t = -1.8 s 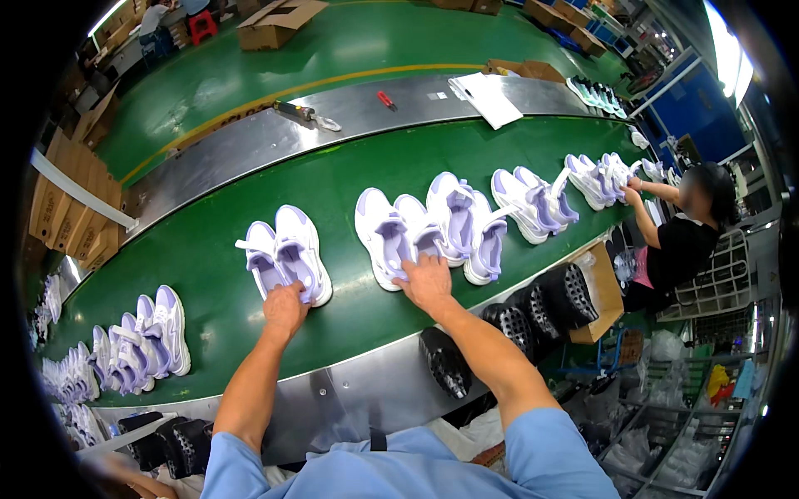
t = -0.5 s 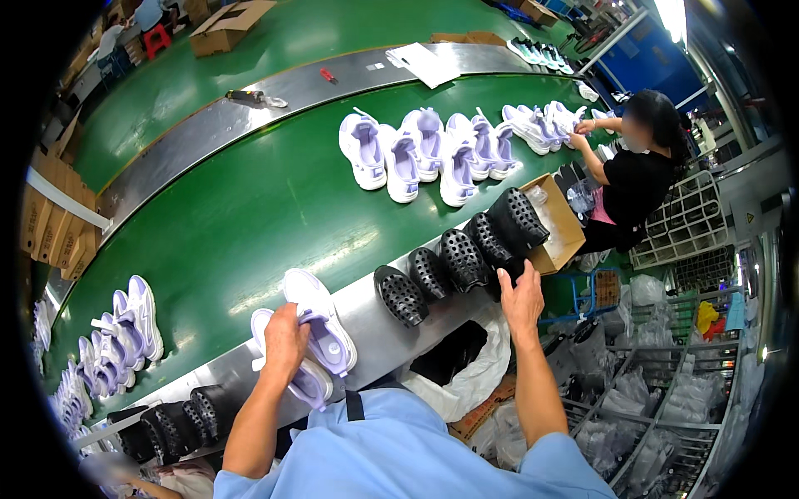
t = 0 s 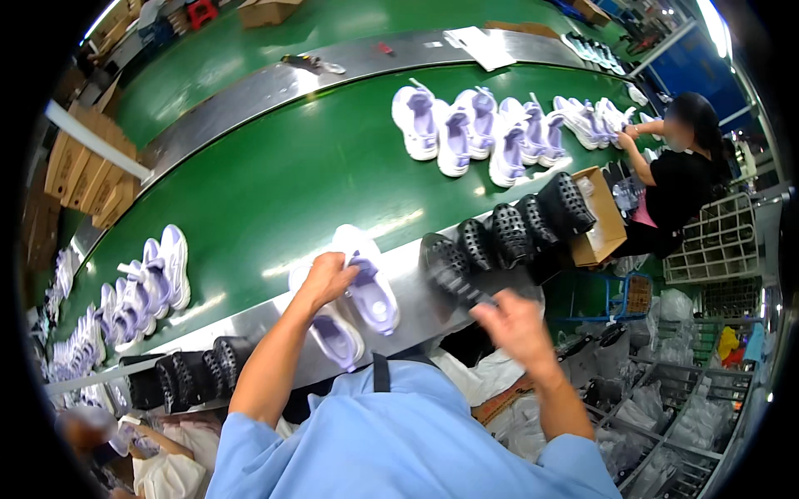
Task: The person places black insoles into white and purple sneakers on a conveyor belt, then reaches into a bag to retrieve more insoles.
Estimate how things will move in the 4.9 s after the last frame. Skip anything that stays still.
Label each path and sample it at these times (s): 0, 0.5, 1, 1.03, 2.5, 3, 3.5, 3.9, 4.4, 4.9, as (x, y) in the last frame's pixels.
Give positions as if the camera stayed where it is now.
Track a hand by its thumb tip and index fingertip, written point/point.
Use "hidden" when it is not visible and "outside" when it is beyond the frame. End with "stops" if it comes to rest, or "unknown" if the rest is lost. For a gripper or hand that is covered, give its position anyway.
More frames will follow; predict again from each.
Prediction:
white and purple sneaker: (327, 322) (327, 322) (327, 322) (327, 322) (327, 322) (334, 280) (326, 294) (335, 292) stops
white and purple sneaker: (367, 278) (378, 267) (386, 266) (387, 268) (379, 277) stops
black perforated shoe insert: (459, 287) (392, 291) (397, 284) (396, 284) hidden hidden hidden hidden hidden hidden
black perforated shoe insert: hidden hidden hidden hidden (322, 363) (369, 332) (341, 305) (344, 307) hidden hidden
left hand: (353, 271)/(344, 272) (385, 284)/(385, 254) (377, 314)/(356, 286) (374, 326)/(353, 299) (316, 342)/(298, 312) (345, 291)/(328, 274) (330, 291)/(331, 289) (335, 315)/(312, 284) (332, 324)/(321, 297) (335, 323)/(322, 299)
right hand: (476, 305)/(492, 309) (391, 302)/(405, 294) (401, 288)/(410, 273) (403, 288)/(411, 274) (323, 356)/(325, 346) (375, 346)/(401, 339) (356, 324)/(355, 314) (353, 321)/(360, 309) (345, 299)/(342, 279) (339, 282)/(334, 284)

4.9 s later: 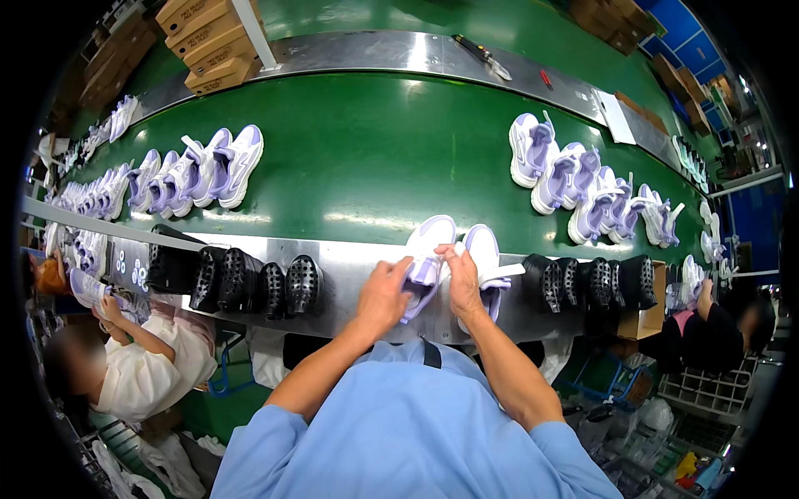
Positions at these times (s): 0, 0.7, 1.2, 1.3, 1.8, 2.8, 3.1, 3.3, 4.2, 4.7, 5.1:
white and purple sneaker: (426, 264) (423, 265) (408, 281) (406, 283) (412, 304) (381, 268) stops
white and purple sneaker: (484, 272) (484, 272) (484, 272) (484, 272) (484, 272) (478, 282) (482, 276) (483, 276) (460, 272) (456, 278) (453, 277)
left hand: (411, 294)/(412, 266) (394, 296)/(388, 276) (369, 289)/(388, 257) (369, 286)/(393, 255) (372, 292)/(407, 265) (445, 291)/(443, 281) (451, 300)/(454, 285) (465, 309)/(479, 291) (448, 304)/(434, 303) (441, 300)/(434, 307) (439, 299)/(437, 307)
right hand: (442, 258)/(432, 257) (439, 264)/(437, 258) (425, 297)/(431, 293) (424, 299)/(430, 295) (409, 300)/(421, 298) (467, 299)/(479, 287) (459, 307)/(469, 295) (456, 312)/(467, 315) (461, 305)/(457, 309) (462, 289)/(464, 299) (450, 300)/(452, 308)

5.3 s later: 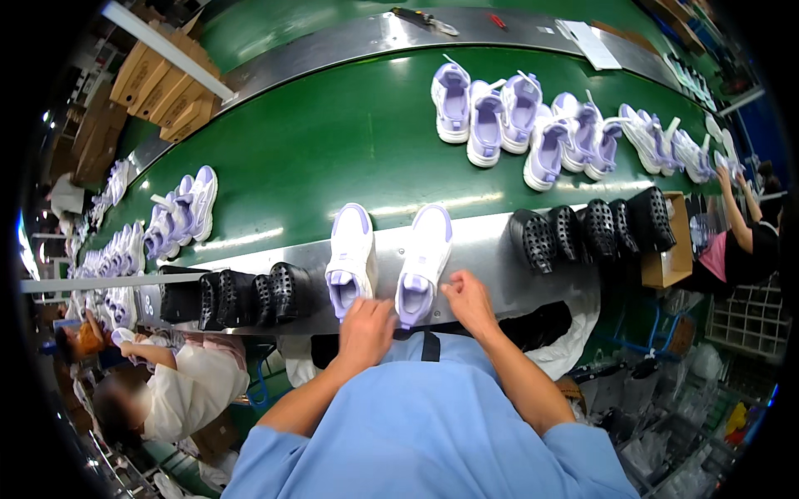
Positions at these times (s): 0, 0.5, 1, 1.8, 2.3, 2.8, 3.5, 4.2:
white and purple sneaker: (351, 258) (344, 264) (269, 176) (250, 191) stops
white and purple sneaker: (423, 263) (383, 249) (298, 165) (276, 178) stops
white and purple sneaker: (452, 102) (452, 102) (452, 102) (429, 125) (402, 240) (403, 257) stops
white and purple sneaker: (484, 124) (484, 124) (484, 124) (472, 140) (453, 235) (467, 246) (461, 244) (474, 236)
white and purple sneaker: (519, 111) (519, 111) (519, 111) (513, 104) (499, 112) stops
white and purple sneaker: (544, 151) (544, 151) (550, 138) (542, 117) (529, 133) stops
black perforated shoe insert: hidden hidden hidden hidden hidden (625, 263) (480, 277) (476, 257)
left hand: (390, 317)/(389, 308) (393, 318)/(393, 295) (303, 212)/(296, 191) (476, 185)/(459, 174) (433, 260)/(429, 230) (444, 249)/(435, 243) (471, 250)/(467, 247) (465, 273)/(454, 236)
right hand: (437, 288)/(449, 282) (405, 269)/(415, 248) (531, 183)/(532, 150) (512, 146)/(529, 130) (474, 280)/(487, 269) (624, 249)/(639, 255) (484, 288)/(502, 295) (480, 263)/(495, 250)

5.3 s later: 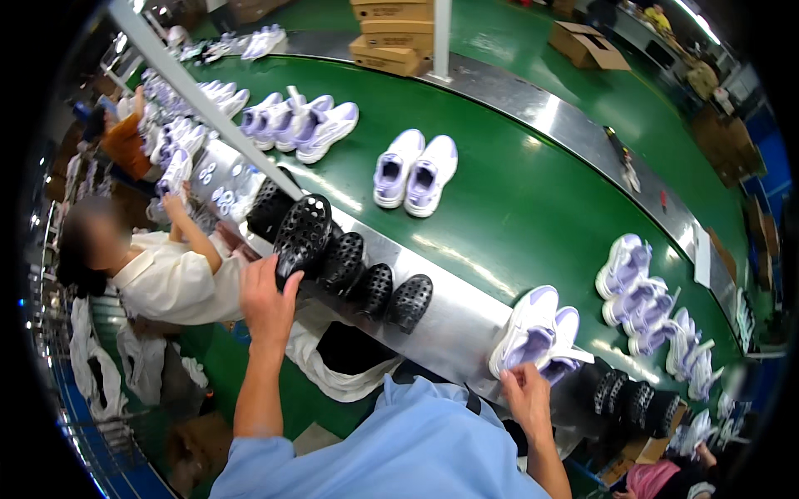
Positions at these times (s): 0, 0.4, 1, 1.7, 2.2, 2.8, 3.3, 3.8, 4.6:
white and purple sneaker: (526, 332) (526, 323) (526, 323) (520, 330) (521, 329) (516, 334) (500, 300) (472, 226) (472, 226)
white and purple sneaker: (562, 344) (562, 344) (562, 344) (562, 344) (562, 344) (557, 347) (531, 318) (508, 236) (508, 236)
white and purple sneaker: (623, 264) (623, 264) (623, 264) (623, 264) (623, 264) (623, 264) (623, 264) (623, 264) (557, 328)
white and purple sneaker: (634, 301) (634, 301) (634, 301) (634, 301) (634, 301) (634, 301) (634, 301) (634, 301) (572, 354)
white and purple sneaker: (652, 316) (652, 316) (652, 316) (652, 316) (652, 316) (652, 316) (652, 316) (646, 296) (652, 309)
black perforated shoe insert: hidden hidden hidden hidden hidden (566, 367) (531, 316) (519, 237) (519, 237)
black perforated shoe insert: (302, 237) (489, 395) (515, 377) (529, 360) (521, 355) (511, 349) (493, 308) hidden hidden
left hand: (302, 279)/(282, 259) (509, 369)/(512, 341) (522, 349)/(523, 336) (523, 337)/(533, 335) (526, 335)/(526, 337) (501, 353)/(508, 331) (505, 357)/(500, 343) (572, 314)/(591, 292) (518, 385)/(526, 364)
right hand: (500, 373)/(507, 371) (495, 375)/(489, 362) (521, 398)/(539, 390) (523, 375)/(533, 381) (514, 354)/(520, 355) (542, 375)/(553, 375) (572, 350)/(589, 335) (637, 326)/(646, 324) (634, 421)/(646, 428)

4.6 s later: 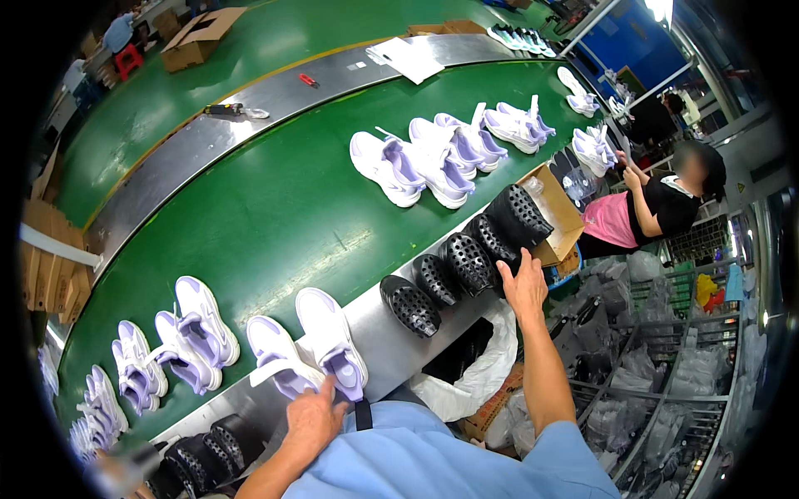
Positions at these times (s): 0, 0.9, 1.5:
white and purple sneaker: (332, 341) (320, 342) (348, 315)
black perforated shoe insert: (509, 271) (361, 400) (374, 338)
left hand: (340, 404)/(322, 385) (354, 395)/(332, 347) (357, 333)/(355, 327)
right hand: (501, 264)/(526, 248) (393, 409)/(394, 396) (364, 351)/(383, 344)

